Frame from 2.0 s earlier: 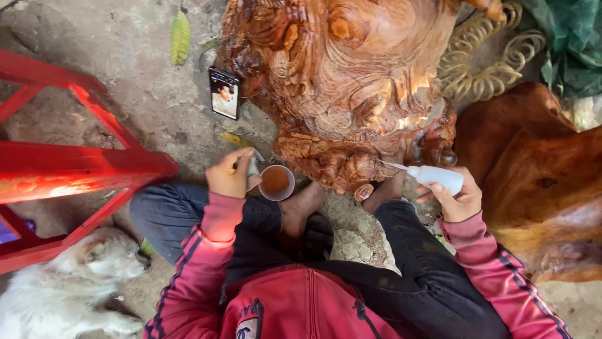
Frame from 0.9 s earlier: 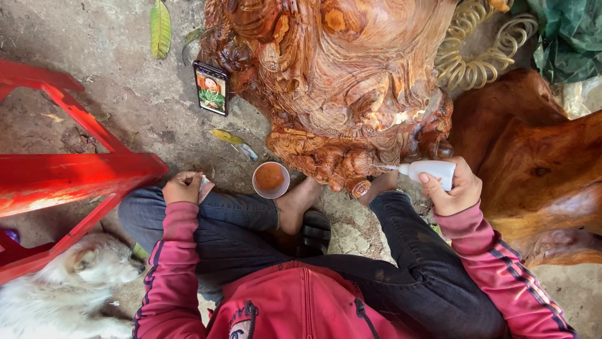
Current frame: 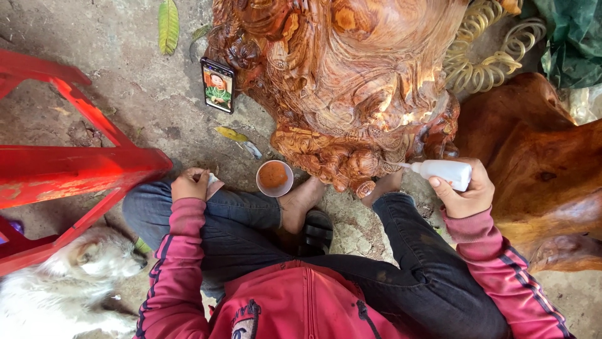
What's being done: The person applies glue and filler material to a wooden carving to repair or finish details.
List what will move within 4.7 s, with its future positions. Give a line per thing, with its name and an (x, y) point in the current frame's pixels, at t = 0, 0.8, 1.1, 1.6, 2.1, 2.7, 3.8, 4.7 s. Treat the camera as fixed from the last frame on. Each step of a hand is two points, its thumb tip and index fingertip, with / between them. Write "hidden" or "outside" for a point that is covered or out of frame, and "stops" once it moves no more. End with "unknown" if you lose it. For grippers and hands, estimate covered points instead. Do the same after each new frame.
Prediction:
white glue bottle with thin nozzle: (444, 172) (432, 168) (431, 168) (431, 168) (429, 173) (388, 192) hidden hidden
small folded piece of sandpaper: (214, 186) (214, 187) (214, 187) (214, 186) (269, 193) (332, 204) (343, 254) (334, 256)
left hand: (206, 174)/(204, 175) (206, 175)/(204, 176) (207, 175)/(204, 176) (207, 175)/(204, 175) (270, 176)/(273, 174) (343, 182)/(350, 176) (358, 227)/(359, 230) (351, 234)/(359, 235)
right hand: (435, 179)/(448, 170) (415, 173)/(434, 171) (414, 172)/(433, 171) (413, 172)/(432, 171) (420, 179)/(429, 171) (381, 206)/(384, 187) (368, 228)/(365, 218) (415, 201)/(409, 195)

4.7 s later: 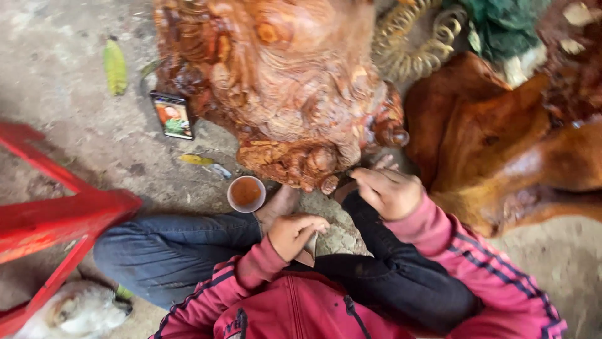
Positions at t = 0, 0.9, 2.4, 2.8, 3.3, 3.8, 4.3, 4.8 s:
white glue bottle with thin nozzle: hidden hidden hidden hidden (352, 193) (379, 165) (374, 163) (374, 161)
small folded piece of sandpaper: (308, 250) (311, 229) (293, 228) (306, 219) (259, 216) (247, 222) stops
left hand: (319, 225)/(327, 225) (321, 203)/(326, 207) (304, 202)/(310, 201) (317, 197)/(319, 194) (262, 189)/(266, 185) (248, 203)/(254, 204) stops
right hand: (360, 178)/(354, 174) (331, 198)/(322, 196) (351, 181)/(360, 182) (321, 234)/(309, 207) (355, 202)/(347, 186) (375, 168)/(382, 162) (369, 169)/(380, 156) (368, 168)/(378, 155)

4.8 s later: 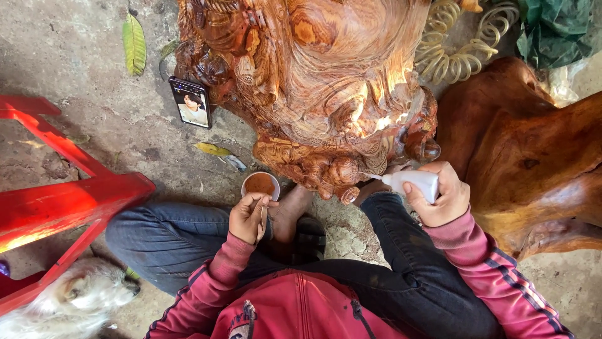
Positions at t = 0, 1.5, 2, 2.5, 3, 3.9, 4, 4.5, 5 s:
white glue bottle with thin nozzle: (413, 184) (413, 177) (451, 158) (460, 168) (422, 170) (421, 177) stops
small folded piece of sandpaper: (262, 217) (262, 220) (261, 228) (283, 246) (283, 256) (312, 198) (334, 188) hidden hidden
left hand: (264, 200)/(270, 201) (263, 201)/(269, 202) (260, 204)/(269, 206) (284, 235)/(287, 245) (288, 256)/(282, 246) (309, 192)/(304, 184) (330, 181)/(326, 171) (365, 173)/(357, 168) (360, 168)/(371, 159)
right hand: (403, 187)/(417, 175) (407, 177)/(420, 168) (456, 165)/(457, 152) (458, 171)/(466, 166) (410, 165)/(431, 163) (392, 234)/(399, 236) (370, 246)/(380, 244) (357, 261)/(369, 256) (353, 254)/(362, 249)

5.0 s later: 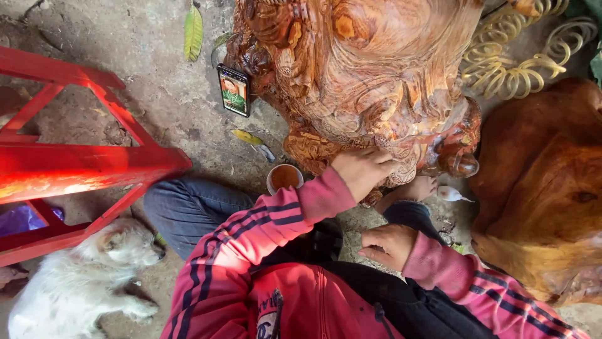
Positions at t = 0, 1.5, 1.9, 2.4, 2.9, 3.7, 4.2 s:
left hand: (381, 167)/(393, 160) (390, 155)/(393, 162) (387, 161)/(392, 162) (383, 167)/(385, 173) (399, 151)/(403, 159) (365, 173)/(372, 174) (360, 169)/(363, 166)

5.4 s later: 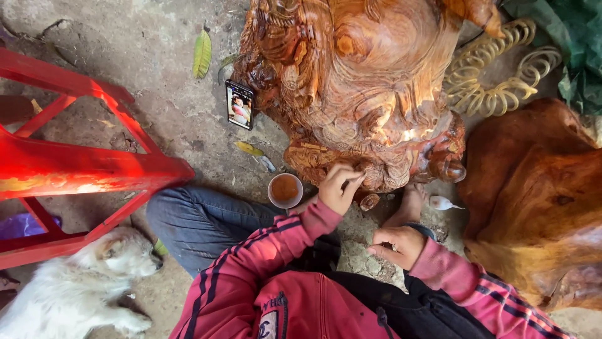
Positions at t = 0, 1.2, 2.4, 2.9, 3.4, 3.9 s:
small folded piece of sandpaper: hidden hidden (355, 174) (372, 176) (373, 177) (359, 178)
left hand: (361, 176)/(362, 174) (358, 166)/(368, 165) (356, 166)/(360, 166) (372, 167)/(380, 165) (374, 167)/(378, 167) (354, 167)/(365, 170)

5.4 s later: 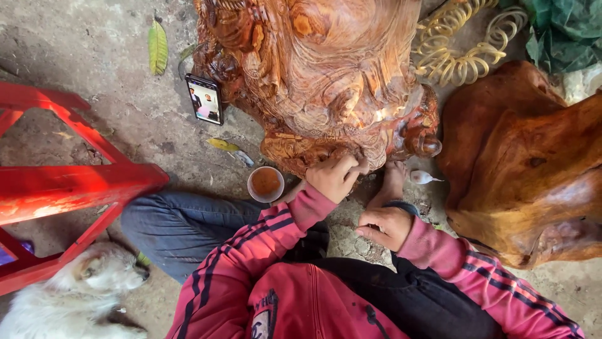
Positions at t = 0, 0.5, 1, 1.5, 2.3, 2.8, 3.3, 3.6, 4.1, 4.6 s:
small folded piece of sandpaper: (362, 166) (351, 157) (346, 169) (346, 207) (345, 192) (394, 161) (382, 162) (383, 167) (373, 163) (373, 178)
left hand: (359, 164)/(353, 167) (362, 156)/(354, 150) (355, 166)/(342, 169) (352, 205)/(342, 200) (321, 234)/(318, 225) (304, 218)/(301, 207) (307, 218)/(305, 207) (307, 219)/(305, 210) (309, 223)/(307, 216) (308, 219)/(309, 214)
right hand: (358, 233)/(363, 231) (360, 231)/(366, 231) (365, 226)/(369, 227) (349, 223)/(351, 198) (348, 186)/(345, 180) (378, 154)/(382, 164) (372, 161)/(377, 161) (373, 164)/(383, 162) (358, 154)/(367, 163) (364, 173)/(373, 168)

